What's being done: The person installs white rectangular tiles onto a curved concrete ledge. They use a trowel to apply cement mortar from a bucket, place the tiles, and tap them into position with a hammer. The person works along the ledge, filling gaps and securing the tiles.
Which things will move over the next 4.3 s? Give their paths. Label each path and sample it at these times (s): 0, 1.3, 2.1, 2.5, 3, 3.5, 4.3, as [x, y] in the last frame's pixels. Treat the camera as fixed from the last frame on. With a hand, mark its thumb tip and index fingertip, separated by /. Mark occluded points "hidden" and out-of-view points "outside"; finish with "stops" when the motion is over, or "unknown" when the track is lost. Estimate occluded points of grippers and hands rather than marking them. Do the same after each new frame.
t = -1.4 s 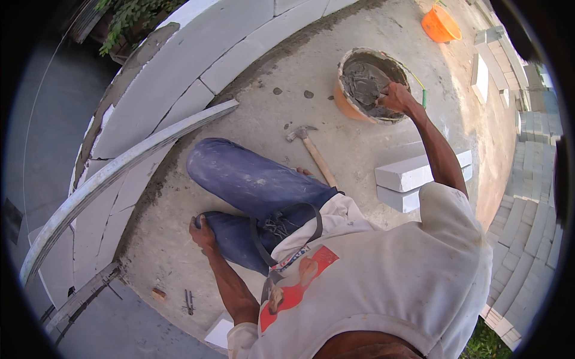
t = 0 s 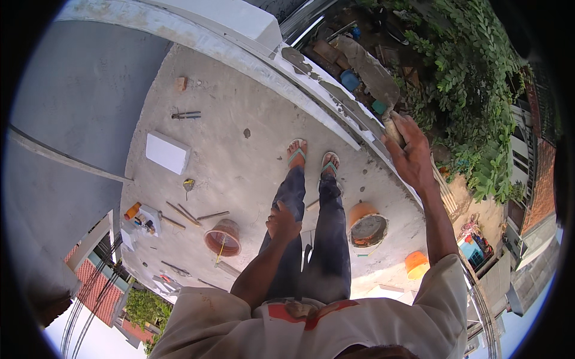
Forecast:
masonry trowel with wooden handle: [376, 85] [315, 43] [356, 87] [407, 114] [363, 246] [360, 228] [350, 222]
left hand: [299, 224]/[277, 203] [325, 232]/[299, 218] [324, 234]/[299, 220] [313, 230]/[289, 211] [282, 224]/[273, 199] [267, 223]/[267, 197] [265, 228]/[265, 202]
right hand: [385, 137]/[388, 117] [332, 44]/[330, 32] [375, 87]/[379, 80] [424, 120]/[427, 119] [368, 261]/[362, 267] [357, 237]/[358, 238] [351, 232]/[353, 231]

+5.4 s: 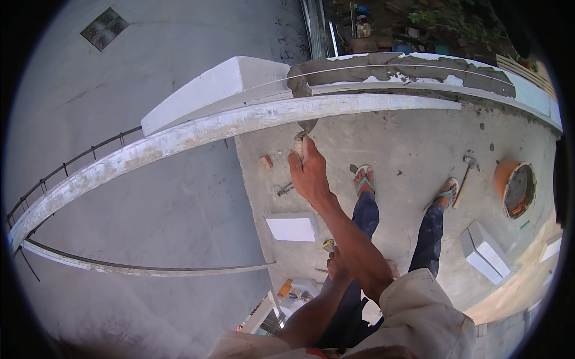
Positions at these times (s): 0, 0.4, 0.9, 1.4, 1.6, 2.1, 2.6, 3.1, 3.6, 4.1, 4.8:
masonry trowel with wooden handle: [305, 128] [289, 131] [275, 143] [290, 143] [298, 184] [499, 213] [507, 202] stops
long white rectangular block: [480, 258] [480, 258] [480, 258] [480, 258] [480, 258] [480, 258] [480, 258] [477, 264] [457, 286] [440, 318] hidden
left hand: [357, 260]/[344, 248] [354, 261]/[342, 249] [353, 263]/[341, 250] [351, 260]/[340, 249] [352, 258]/[342, 247] [361, 256]/[347, 242] [365, 255]/[355, 240] [361, 248]/[352, 230] [371, 240]/[367, 234] [421, 277]/[420, 255] unknown
right hand: [292, 154]/[299, 144] [280, 148]/[292, 131] [263, 173]/[275, 156] [301, 136]/[279, 160] [316, 197]/[300, 213] [491, 220]/[489, 220] [483, 258]/[479, 270] [481, 256]/[469, 273] [452, 292]/[450, 298] [427, 334]/[447, 325] unknown

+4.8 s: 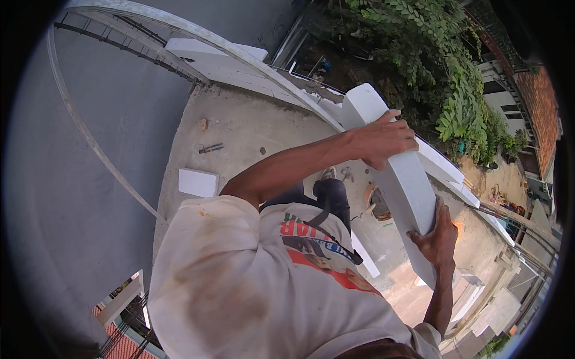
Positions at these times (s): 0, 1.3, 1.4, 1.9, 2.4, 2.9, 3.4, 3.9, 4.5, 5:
long white rectangular block: [402, 180] [327, 82] [324, 81] [318, 85] [317, 85] [316, 83] [339, 93] [344, 94] [342, 96] [324, 87]
left hand: [378, 161]/[413, 147] [313, 80]/[324, 66] [310, 79]/[321, 66] [303, 80]/[314, 68] [303, 78]/[313, 68] [300, 78]/[312, 69] [304, 76]/[311, 68] [307, 71]/[315, 64] [303, 76]/[311, 67] [312, 117]/[313, 90]
right hand: [412, 234]/[438, 196] [360, 107]/[356, 76] [357, 107]/[353, 76] [348, 108]/[345, 78] [347, 108]/[344, 78] [345, 108]/[342, 78] [370, 118]/[365, 84] [385, 121]/[377, 92] [385, 124]/[377, 93] [376, 132]/[377, 102]

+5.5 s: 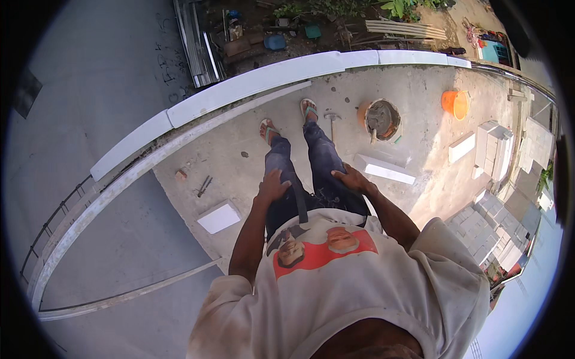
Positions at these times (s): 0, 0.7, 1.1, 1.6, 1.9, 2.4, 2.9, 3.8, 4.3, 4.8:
claw hammer with wooden handle: [332, 127] [332, 127] [328, 126] [338, 161] [337, 155] [276, 106] [268, 96] [286, 115] [357, 137] [348, 87]
left hand: [288, 184]/[279, 168] [281, 196]/[261, 177] [284, 194]/[266, 180] [269, 160]/[258, 145] [229, 113]/[221, 86] [217, 104]/[219, 79] [216, 102]/[219, 77] [216, 105]/[216, 79] [255, 92]/[275, 65] [259, 93]/[277, 64]
right hand: [332, 174]/[342, 165] [319, 151]/[324, 150] [325, 134]/[333, 130] [330, 164]/[331, 166] [336, 169]/[339, 158] [293, 127]/[290, 101] [285, 112]/[276, 90] [298, 141]/[301, 116] [347, 141]/[352, 131] [340, 87]/[342, 82]

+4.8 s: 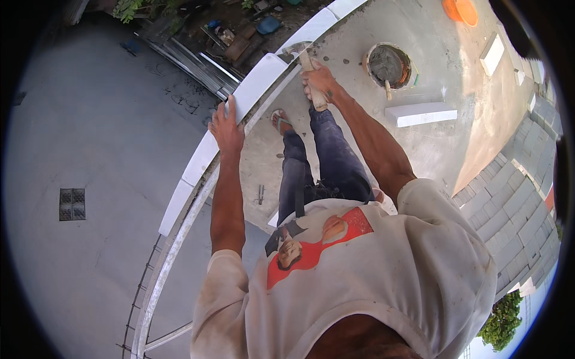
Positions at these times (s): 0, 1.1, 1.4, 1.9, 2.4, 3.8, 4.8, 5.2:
claw hammer with wooden handle: [308, 72] [317, 67] [316, 66] [319, 62] [319, 69] [297, 73] [200, 154] [190, 164]
left hand: [239, 125]/[231, 97] [239, 126]/[233, 97] [238, 125]/[234, 97] [238, 123]/[235, 96] [238, 123]/[236, 96] [243, 119]/[239, 91] [202, 190]/[206, 187] [190, 175]/[194, 184]
right hand: [304, 74]/[306, 65] [309, 73]/[310, 59] [309, 72]/[310, 62] [312, 71]/[311, 61] [313, 73]/[312, 61] [325, 82]/[299, 71] [220, 149]/[211, 146] [207, 158]/[189, 164]

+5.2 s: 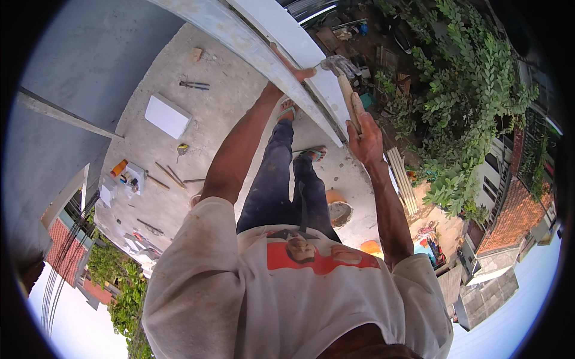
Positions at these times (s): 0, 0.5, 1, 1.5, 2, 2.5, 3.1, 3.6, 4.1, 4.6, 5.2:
claw hammer with wooden handle: [348, 92] [335, 80] [336, 79] [330, 78] [360, 118] [351, 128] [341, 212] [367, 213] [370, 204] [371, 202] [361, 203]
left hand: [321, 71]/[279, 43] [298, 44]/[270, 33] [296, 44]/[264, 34] [298, 42]/[265, 34] [315, 66]/[285, 45] [299, 65]/[271, 50] [274, 158]/[268, 144] [340, 153]/[368, 148] [338, 152]/[366, 147] [336, 154]/[365, 148] [331, 147]/[363, 140]
right hand: [350, 123]/[355, 101] [343, 109]/[344, 85] [345, 108]/[343, 85] [349, 110]/[340, 86] [353, 150]/[368, 127] [354, 159]/[357, 137] [335, 228]/[349, 211] [364, 212]/[366, 206] [366, 203]/[370, 197] [365, 202]/[369, 195] [357, 207]/[360, 200]

